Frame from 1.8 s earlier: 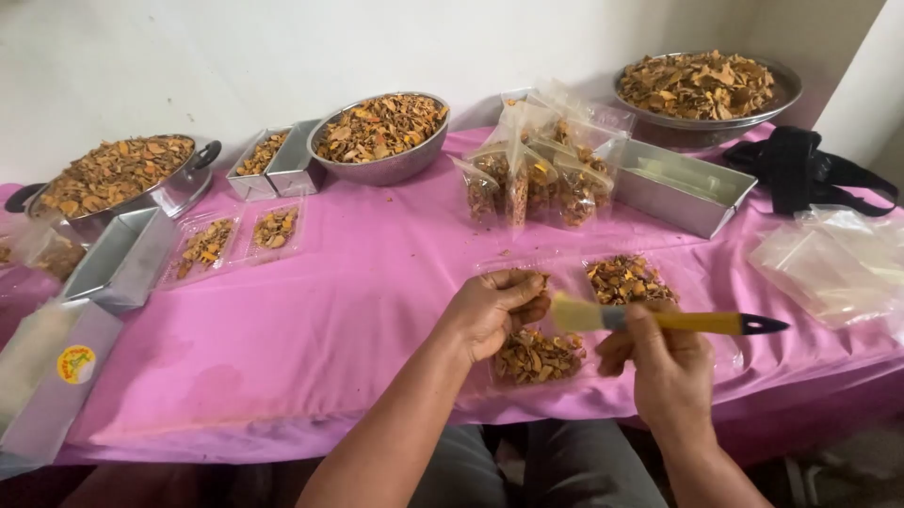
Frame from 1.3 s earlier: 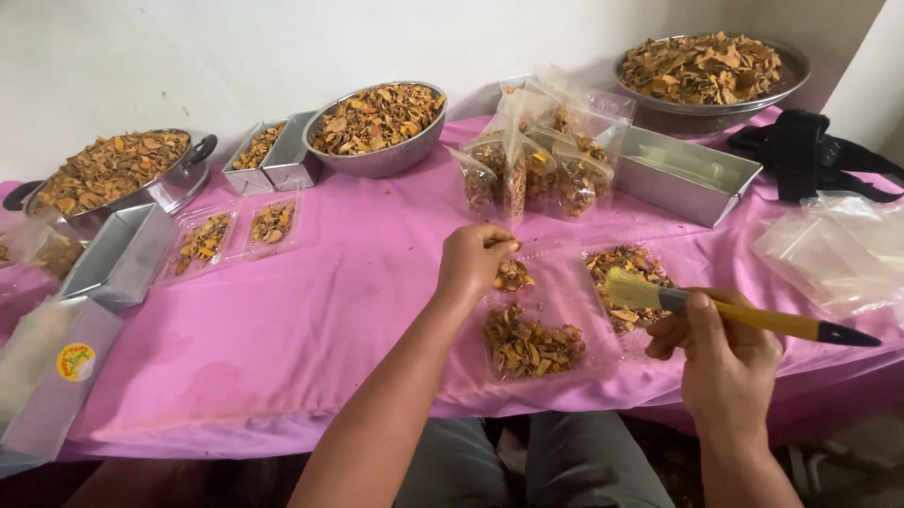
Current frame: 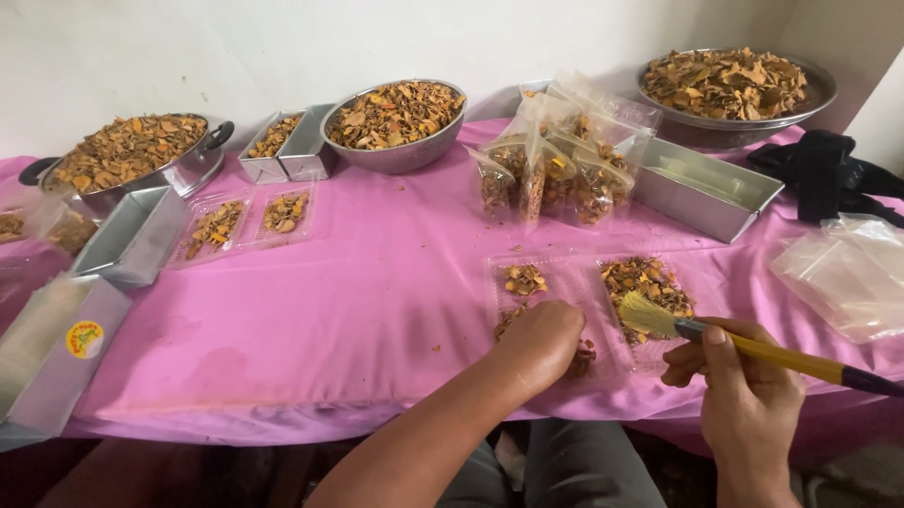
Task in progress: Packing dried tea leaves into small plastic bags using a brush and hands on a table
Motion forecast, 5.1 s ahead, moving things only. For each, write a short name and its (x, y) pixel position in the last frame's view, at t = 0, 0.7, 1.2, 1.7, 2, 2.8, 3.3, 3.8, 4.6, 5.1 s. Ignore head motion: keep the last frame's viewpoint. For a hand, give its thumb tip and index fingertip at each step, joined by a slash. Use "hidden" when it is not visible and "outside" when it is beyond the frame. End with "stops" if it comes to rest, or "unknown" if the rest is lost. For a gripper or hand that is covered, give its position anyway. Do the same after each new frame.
yellow-handled paintbrush: (751, 347) (744, 354) (734, 352) (728, 352) (721, 354) (685, 326) (641, 331) (642, 341) (741, 340) (725, 349)
left hand: (544, 344)/(558, 358) (533, 352)/(541, 361) (535, 354)/(543, 366) (538, 355)/(540, 367) (542, 347)/(539, 355) (551, 307)/(552, 302) (543, 298)/(544, 291) (538, 291)/(537, 281) (529, 276)/(543, 286) (529, 361)/(532, 372)
right hand: (713, 327)/(701, 324) (701, 333)/(690, 330) (692, 334)/(680, 328) (687, 336)/(676, 333) (683, 336)/(668, 333) (646, 307)/(634, 300) (607, 322)/(595, 319) (606, 331)/(595, 323) (703, 316)/(689, 311) (682, 325)/(670, 320)

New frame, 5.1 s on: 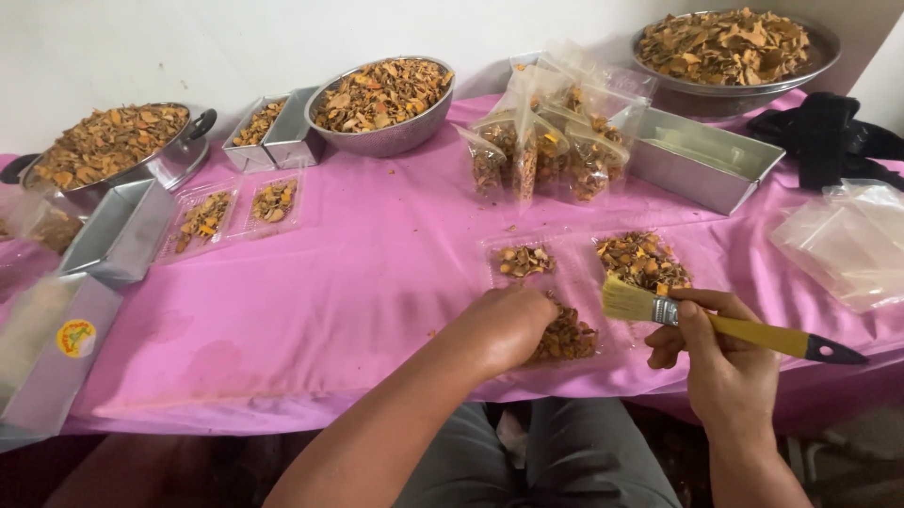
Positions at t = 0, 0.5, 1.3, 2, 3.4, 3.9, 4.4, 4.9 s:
yellow-handled paintbrush: (729, 326) (722, 328) (682, 328) (664, 313) (681, 289) (683, 305) (739, 321) (731, 325)
left hand: (527, 345)/(531, 356) (528, 317)/(558, 286) (554, 294)/(556, 282) (545, 302)/(546, 293) (553, 297)/(551, 283) (525, 258)/(526, 244) (533, 237)/(546, 251) (552, 318)/(573, 285)
right hand: (684, 303)/(672, 298) (681, 306)/(669, 301) (644, 313)/(628, 310) (629, 308)/(611, 301) (645, 286)/(627, 281) (647, 305)/(629, 293) (698, 305)/(679, 296) (690, 308)/(673, 299)

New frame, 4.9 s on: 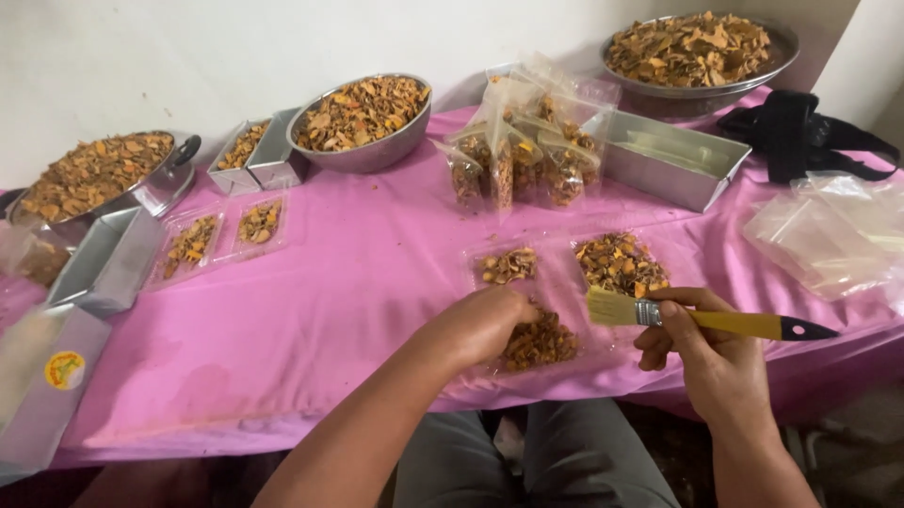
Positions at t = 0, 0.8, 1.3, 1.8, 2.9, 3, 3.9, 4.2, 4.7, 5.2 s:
yellow-handled paintbrush: (706, 319) (689, 324) (684, 325) (683, 318) (629, 295) (608, 302) (630, 292) (620, 299) (627, 304) (622, 290)
left hand: (530, 323)/(552, 289) (523, 349)/(519, 361) (501, 349)/(511, 364) (520, 329)/(535, 331) (523, 305)/(520, 274) (531, 303)/(531, 273) (515, 283)/(510, 266) stops
right hand: (665, 305)/(650, 297) (649, 314)/(635, 304) (645, 313)/(632, 305) (642, 307)/(628, 297) (588, 289)/(577, 278) (574, 300)/(564, 291) (596, 289)/(589, 281) (588, 297)/(577, 290) (598, 297)/(587, 288) (589, 282)/(575, 270)

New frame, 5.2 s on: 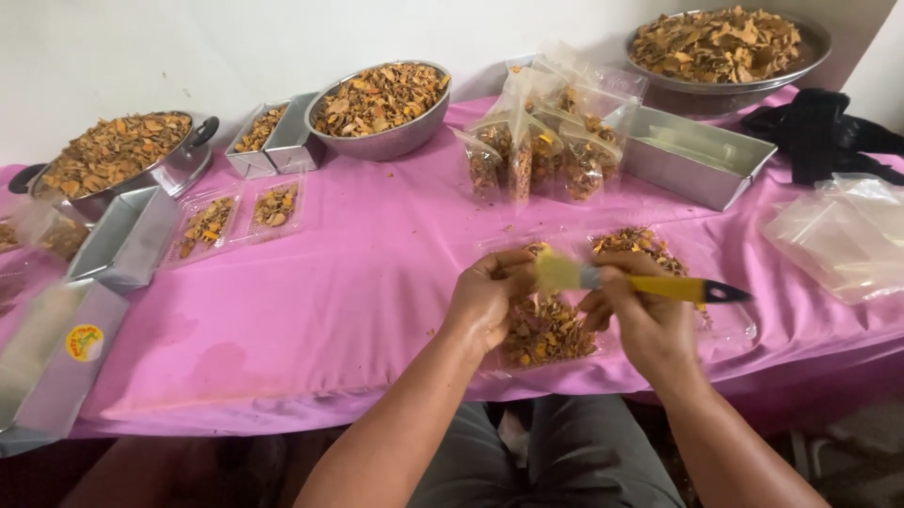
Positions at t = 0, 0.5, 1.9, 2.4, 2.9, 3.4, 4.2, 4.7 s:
yellow-handled paintbrush: (641, 284) (733, 299) (666, 303) (661, 304) (660, 306) (656, 306) (657, 307) (669, 305)
left hand: (538, 272)/(528, 253) (540, 222)/(552, 209) (530, 279)/(538, 292) (523, 299)/(534, 313) (501, 294)/(515, 298) (516, 287)/(529, 294) (532, 318)/(537, 319) (522, 315)/(541, 321)
right hand: (609, 274)/(594, 262) (695, 283)/(681, 275) (632, 295)/(625, 280) (629, 294)/(621, 279) (625, 295)/(618, 282) (620, 296)/(613, 283) (624, 296)/(617, 285) (632, 290)/(626, 278)

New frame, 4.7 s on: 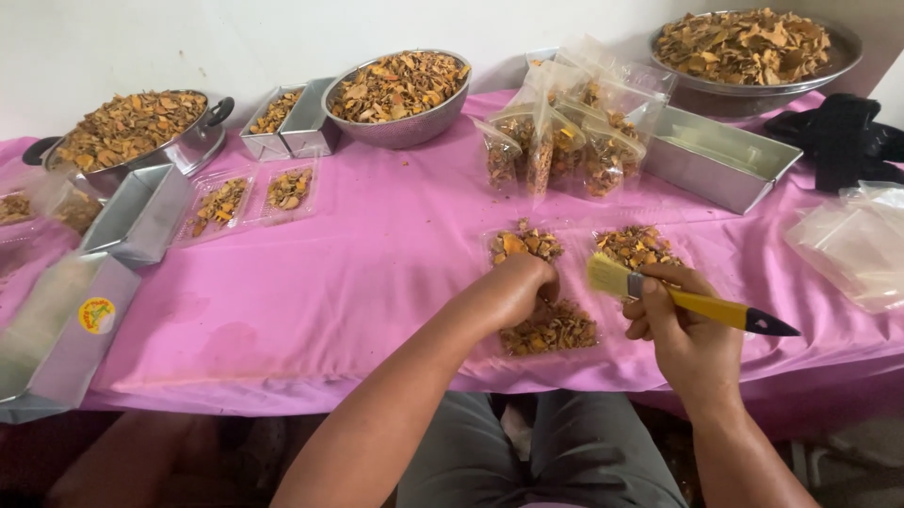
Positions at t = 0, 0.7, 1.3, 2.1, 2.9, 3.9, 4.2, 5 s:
yellow-handled paintbrush: (686, 301) (655, 296) (656, 302) (734, 313) (729, 315) (699, 316) (699, 317) (686, 304)
left hand: (534, 306)/(552, 313) (556, 281)/(551, 264) (546, 278)/(540, 267) (519, 235)/(553, 223) (520, 241)/(539, 240) (526, 307)/(573, 298) (542, 315)/(569, 315) (566, 290)/(563, 275)
right hand: (650, 284)/(643, 273) (621, 287)/(613, 269) (625, 289)/(612, 273) (694, 294)/(683, 285) (686, 294)/(675, 285) (661, 297)/(651, 289) (659, 298)/(650, 290) (651, 285)/(639, 269)

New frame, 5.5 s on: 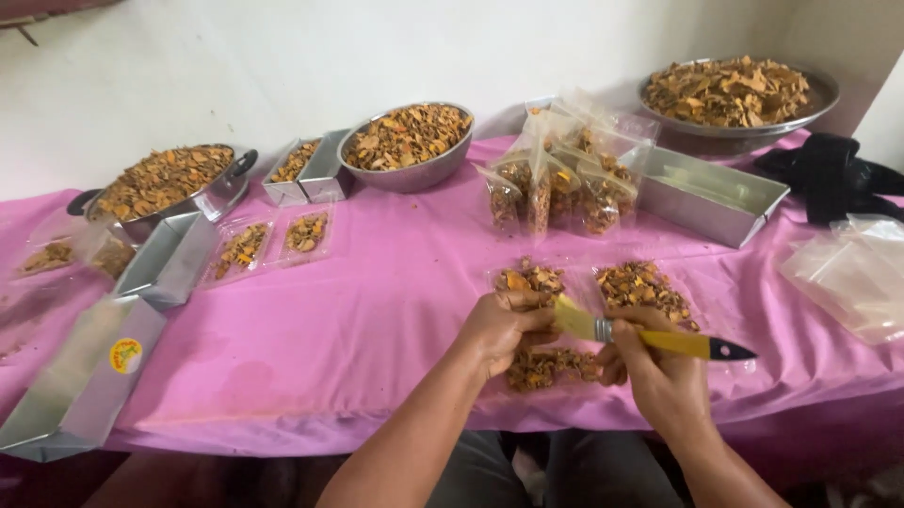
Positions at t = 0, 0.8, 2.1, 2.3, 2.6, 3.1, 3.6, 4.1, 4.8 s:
yellow-handled paintbrush: (653, 339) (655, 337) (727, 332) (732, 334) (727, 339) (722, 343) (686, 342) (615, 355) (579, 368)
left hand: (555, 315)/(557, 301) (543, 300)/(537, 280) (530, 263)/(545, 252) (545, 278)/(544, 289) (533, 267)/(543, 283) (544, 280)/(538, 300) (547, 351)/(555, 362) (504, 319)/(512, 321) (502, 379)/(513, 381)
right hand: (618, 327)/(606, 322) (621, 330)/(607, 320) (687, 317)/(672, 310) (693, 318)/(677, 312) (688, 321)/(672, 314) (681, 326)/(668, 319) (649, 325)/(643, 321) (589, 345)/(580, 316) (594, 374)/(565, 329)

